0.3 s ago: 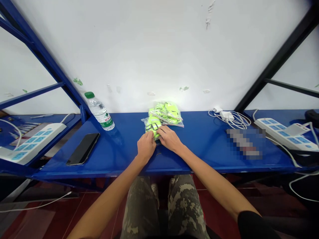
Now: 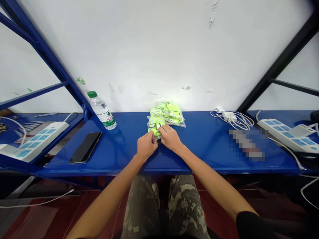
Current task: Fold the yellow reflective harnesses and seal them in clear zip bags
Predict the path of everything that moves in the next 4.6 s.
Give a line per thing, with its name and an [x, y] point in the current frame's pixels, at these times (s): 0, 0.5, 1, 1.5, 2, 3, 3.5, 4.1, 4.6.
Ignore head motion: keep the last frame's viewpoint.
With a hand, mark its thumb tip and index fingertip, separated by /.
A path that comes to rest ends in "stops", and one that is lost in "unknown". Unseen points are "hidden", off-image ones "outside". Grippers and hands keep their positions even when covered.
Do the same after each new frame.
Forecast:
clear zip bag with yellow harness: [156, 127] [157, 127] [157, 127] [156, 127] [155, 127] [156, 131] [164, 135] [166, 129] [161, 127]
left hand: [154, 139]/[154, 139] [157, 134]/[156, 130] [153, 131]/[155, 131] [158, 139]/[156, 136] [156, 139]/[155, 138] [171, 129]/[169, 130] [178, 126]/[169, 127] [176, 117]/[173, 120] [175, 118]/[173, 121]
right hand: [162, 134]/[158, 133] [163, 134]/[160, 132] [164, 136]/[161, 138] [164, 134]/[160, 133] [168, 138]/[164, 136] [173, 132]/[172, 132] [176, 126]/[179, 125] [177, 127]/[175, 131] [172, 132]/[175, 138]

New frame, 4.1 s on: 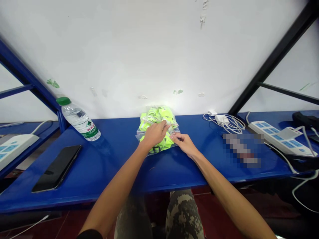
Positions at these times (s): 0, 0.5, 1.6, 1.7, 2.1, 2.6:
left hand: [169, 126]/[166, 128] [167, 127]/[166, 128] [171, 131]/[169, 130] [171, 131]/[171, 128] [173, 129]/[172, 131] [170, 129]/[169, 132]
right hand: [170, 136]/[168, 140] [165, 143]/[168, 149] [170, 135]/[175, 131] stops

